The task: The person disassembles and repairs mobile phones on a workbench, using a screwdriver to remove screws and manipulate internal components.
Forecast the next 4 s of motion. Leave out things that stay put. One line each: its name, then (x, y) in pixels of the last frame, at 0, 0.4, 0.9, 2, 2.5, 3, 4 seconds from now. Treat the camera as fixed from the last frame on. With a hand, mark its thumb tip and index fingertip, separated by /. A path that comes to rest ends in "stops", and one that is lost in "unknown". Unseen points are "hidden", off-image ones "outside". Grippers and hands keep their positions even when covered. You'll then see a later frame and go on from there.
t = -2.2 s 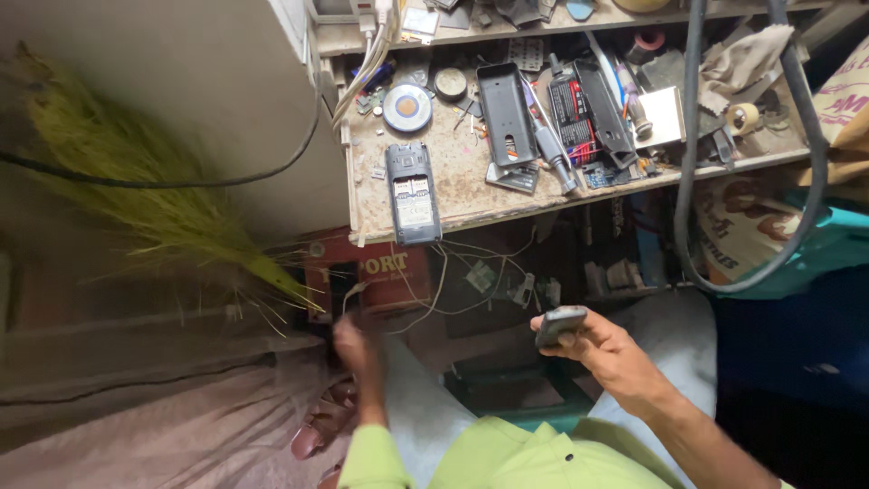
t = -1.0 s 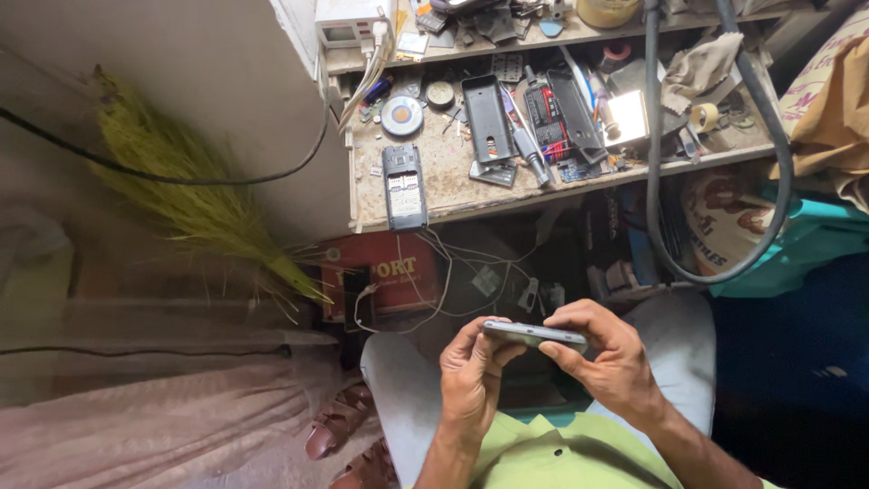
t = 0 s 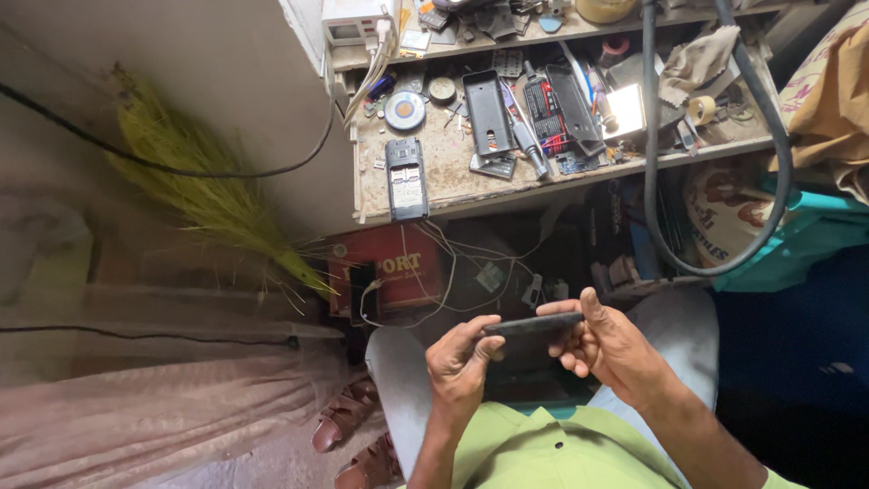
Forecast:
black keypad phone: (532, 326) (532, 320) (522, 318) (492, 325) (487, 332) (494, 329) (455, 299)
left hand: (503, 339)/(498, 318) (503, 339)/(500, 325) (485, 328)/(490, 327) (459, 334)/(475, 288) (445, 311)/(488, 289) (457, 311)/(502, 294) (418, 271)/(467, 256)
right hand: (592, 294)/(547, 319) (586, 297)/(554, 329) (572, 317)/(546, 333) (530, 343)/(521, 362) (498, 354)/(494, 322) (491, 359)/(492, 335) (543, 183)/(555, 166)

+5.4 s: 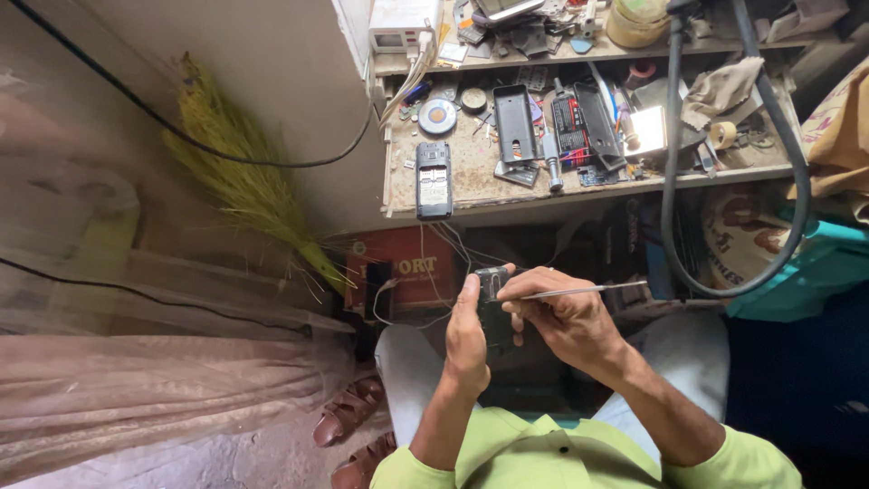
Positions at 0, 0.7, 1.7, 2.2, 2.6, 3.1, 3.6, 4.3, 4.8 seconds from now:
black keypad phone: (497, 302) (487, 319) (479, 310) (473, 298) (465, 313) (454, 335) (461, 338) (483, 326) (477, 337)
dark grey phone battery: hidden hidden hidden (503, 310) (480, 186) (479, 197) stops
long thin metal pry tool: (577, 289) (573, 156) (540, 127) (538, 141) stops
metal tweezers: hidden hidden hidden hidden hidden hidden hidden (650, 355) (611, 407)
left hand: (468, 278)/(509, 271) (485, 289)/(502, 276) (473, 279)/(488, 267) (459, 264)/(477, 259) (433, 280)/(468, 272) (425, 299)/(463, 297) (433, 302)/(468, 301) (453, 291)/(496, 278) (463, 306)/(474, 287)
right hand: (512, 308)/(506, 302) (564, 210)/(555, 206) (534, 171)/(548, 165) (501, 323)/(498, 295) (500, 201)/(481, 174) (698, 154)/(702, 157) (730, 138)/(736, 150) (708, 299)/(689, 300) (633, 368)/(629, 381)

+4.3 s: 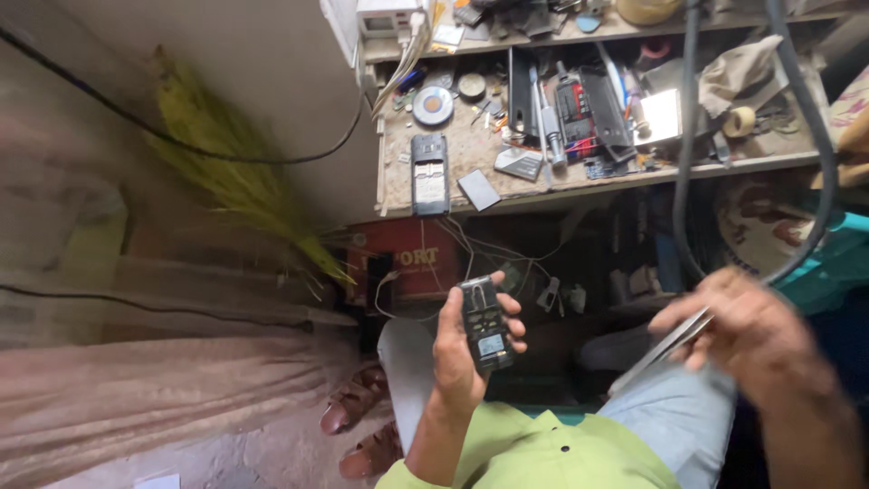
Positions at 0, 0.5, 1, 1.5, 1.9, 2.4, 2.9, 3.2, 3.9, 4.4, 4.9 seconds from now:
black keypad phone: (485, 325) (479, 335) (533, 342) (527, 356) (529, 357) (533, 363) stops
metal tweezers: (661, 352) (619, 401) (572, 352) (559, 340) (551, 348) (536, 345) (538, 347) stops
left hand: (453, 289)/(498, 274) (465, 303)/(476, 282) (519, 346)/(500, 331) (527, 347)/(520, 308) (491, 326)/(513, 300) (495, 330)/(519, 307) stops
right hand: (724, 293)/(703, 294) (643, 362)/(638, 374) (604, 345)/(584, 341) (591, 347)/(575, 336) (570, 362)/(568, 354) (564, 359)/(544, 333) (561, 361)/(550, 341) (561, 362)/(550, 340) (566, 359)/(558, 337) (565, 362)/(554, 339) (558, 361)/(550, 341)

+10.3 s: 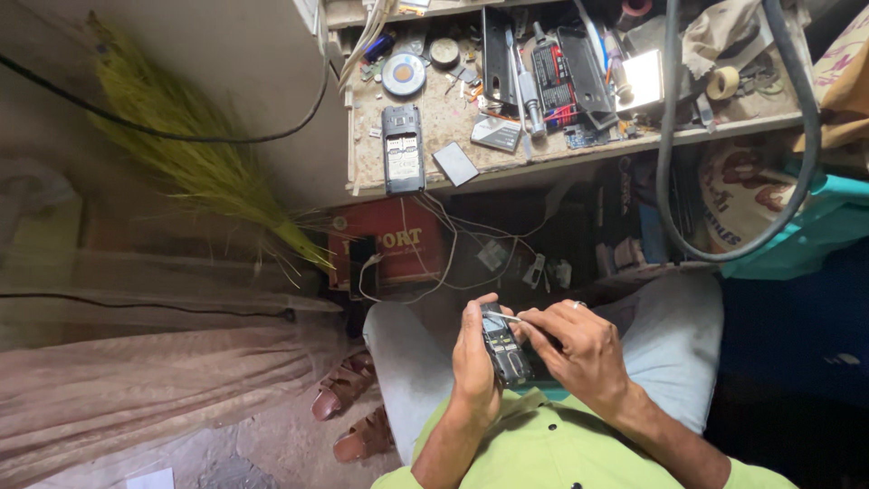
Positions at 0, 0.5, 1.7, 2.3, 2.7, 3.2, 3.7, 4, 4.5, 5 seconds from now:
black keypad phone: (504, 345) (490, 346) (475, 339) (484, 332) (488, 322) (490, 314) (488, 312) (486, 313) (486, 311) (494, 316)
dark grey phone battery: (455, 164) (455, 164) (527, 199) (563, 254) (540, 286) (493, 310) (489, 314) (487, 314) (485, 311) (496, 325)
metal tweezers: (513, 319) (626, 190) (622, 56) stops
left hand: (469, 306)/(493, 296) (456, 304)/(486, 293) (442, 305)/(455, 277) (451, 296)/(472, 274) (450, 285)/(476, 262) (443, 286)/(470, 257) (439, 291)/(465, 260) (437, 292)/(463, 261) (464, 303)/(464, 257) (488, 316)/(479, 268)
right hand: (528, 330)/(528, 316) (643, 223)/(650, 199) (543, 197)/(525, 187) (575, 255)/(550, 245) (564, 291)/(548, 275) (511, 335)/(507, 303) (495, 351)/(499, 311) (492, 355)/(497, 313) (494, 354)/(497, 312) (501, 358)/(500, 313)

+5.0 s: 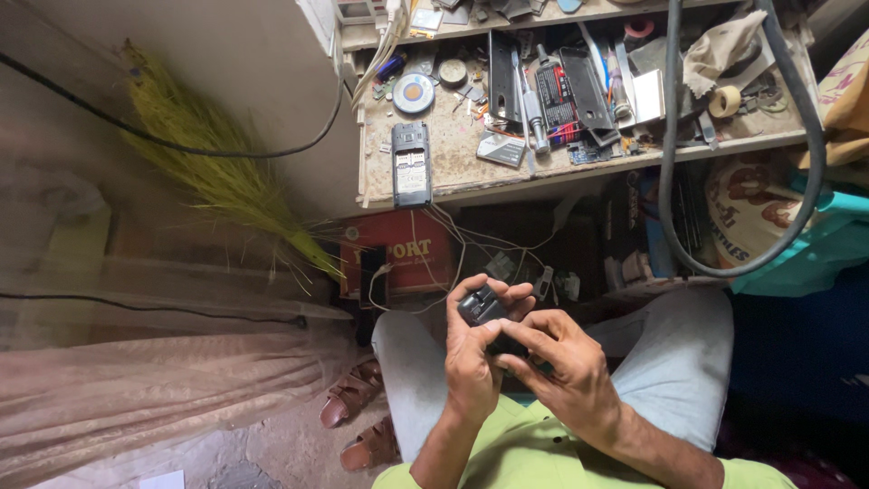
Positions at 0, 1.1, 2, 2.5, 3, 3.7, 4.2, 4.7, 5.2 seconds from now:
black keypad phone: (497, 326) (496, 330) (494, 338) (489, 339) (511, 347) (513, 318) stops
left hand: (491, 326)/(483, 278) (493, 327)/(489, 284) (487, 331)/(494, 291) (478, 328)/(489, 294) (509, 344)/(507, 321) (478, 330)/(468, 296) (495, 321)/(493, 308) (501, 320)/(502, 309) (500, 316)/(502, 307)
right hand: (504, 367)/(503, 323) (503, 371)/(504, 325) (514, 373)/(500, 341) (506, 373)/(526, 326) (527, 363)/(520, 329) (535, 332)/(519, 321) (529, 330)/(517, 320) stops

